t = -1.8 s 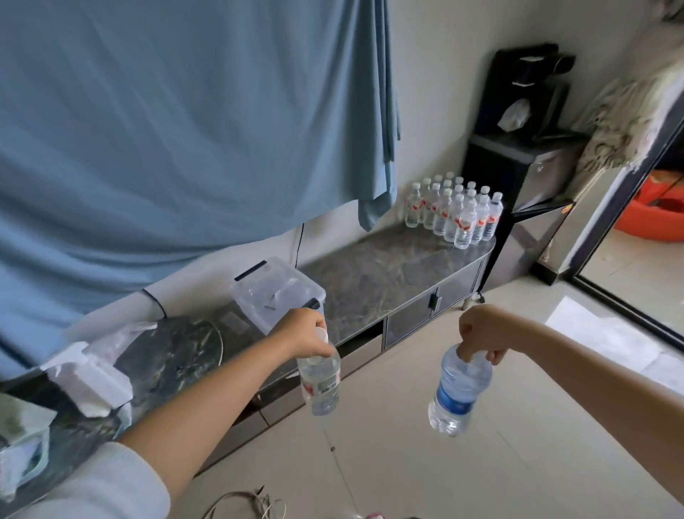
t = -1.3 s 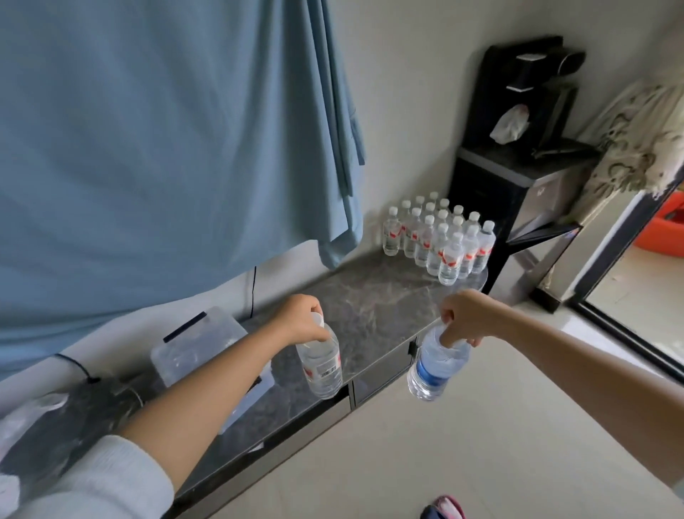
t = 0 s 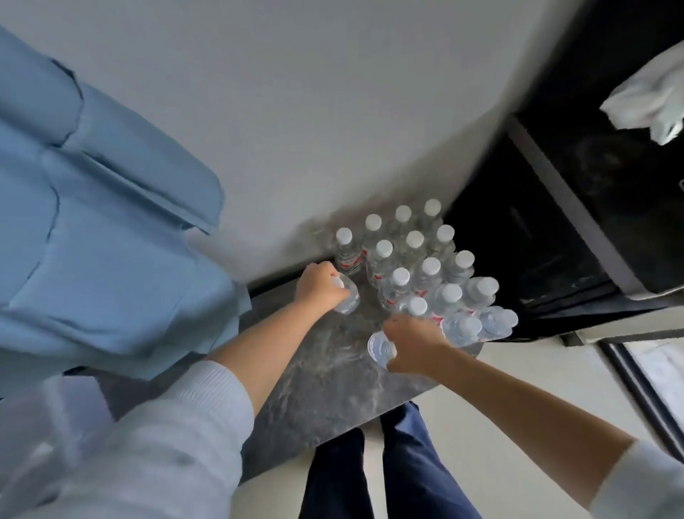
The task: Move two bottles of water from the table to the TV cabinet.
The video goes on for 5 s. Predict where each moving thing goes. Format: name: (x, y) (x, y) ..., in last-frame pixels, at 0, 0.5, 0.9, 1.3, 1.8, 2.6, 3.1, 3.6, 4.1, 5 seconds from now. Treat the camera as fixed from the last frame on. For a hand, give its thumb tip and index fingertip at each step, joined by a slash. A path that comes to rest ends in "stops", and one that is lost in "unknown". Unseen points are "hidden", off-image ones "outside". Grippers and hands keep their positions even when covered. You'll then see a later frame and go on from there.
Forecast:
red-label water bottle: (345, 295) (355, 279) (359, 277) stops
blue-label water bottle: (383, 348) (378, 295) (371, 286) (353, 287) (349, 303) hidden hidden hidden hidden hidden
left hand: (343, 290)/(334, 280) (352, 276)/(351, 264) (350, 272)/(355, 259) (311, 313)/(312, 299) (290, 356)/(290, 348) outside unknown
right hand: (389, 357)/(389, 330) (378, 332)/(371, 310) (375, 323)/(372, 302) (364, 301)/(362, 284) (361, 300)/(353, 282) outside unknown

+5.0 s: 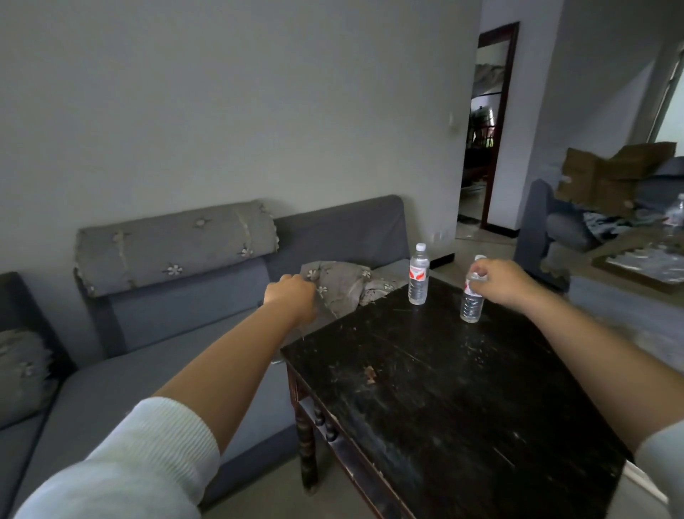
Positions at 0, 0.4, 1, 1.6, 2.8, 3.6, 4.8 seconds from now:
red-label water bottle: (418, 275) (418, 275) (418, 275) (416, 277) outside hidden hidden
red-label water bottle: (473, 292) (473, 292) (473, 292) (471, 297) outside hidden hidden
left hand: (310, 302)/(307, 290) (343, 254)/(343, 251) (410, 246)/(411, 242) (424, 253)/(422, 251) outside unknown
right hand: (471, 285)/(469, 273) (454, 262)/(461, 260) (470, 258)/(485, 248) (470, 264)/(481, 265) outside unknown

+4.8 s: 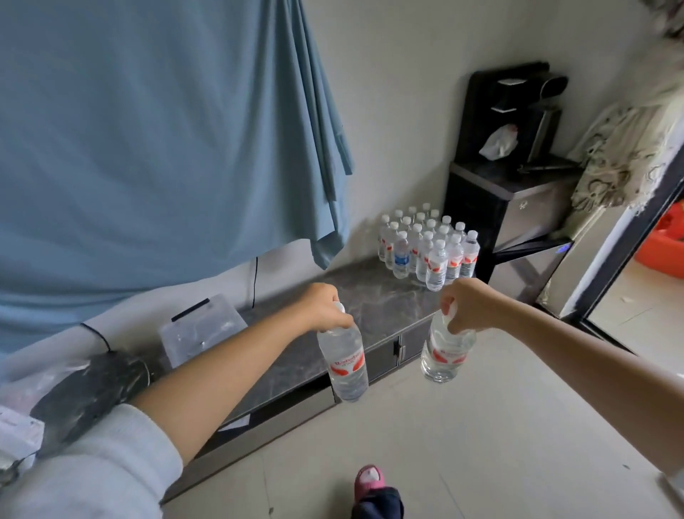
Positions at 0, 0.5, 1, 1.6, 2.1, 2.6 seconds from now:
red-label water bottle: (343, 357) (378, 244) (398, 239) (415, 237) (413, 248) (413, 248)
red-label water bottle: (446, 347) (429, 268) (427, 261) (424, 266) stops
left hand: (351, 321)/(338, 315) (382, 230)/(375, 222) (399, 226)/(390, 229) (415, 239)/(411, 229) (413, 245)/(410, 246) (400, 256)/(401, 259)
right hand: (450, 327)/(441, 315) (439, 252)/(427, 246) (436, 245)/(426, 247) (435, 250)/(425, 256) (431, 254)/(423, 259) (430, 253)/(421, 257)

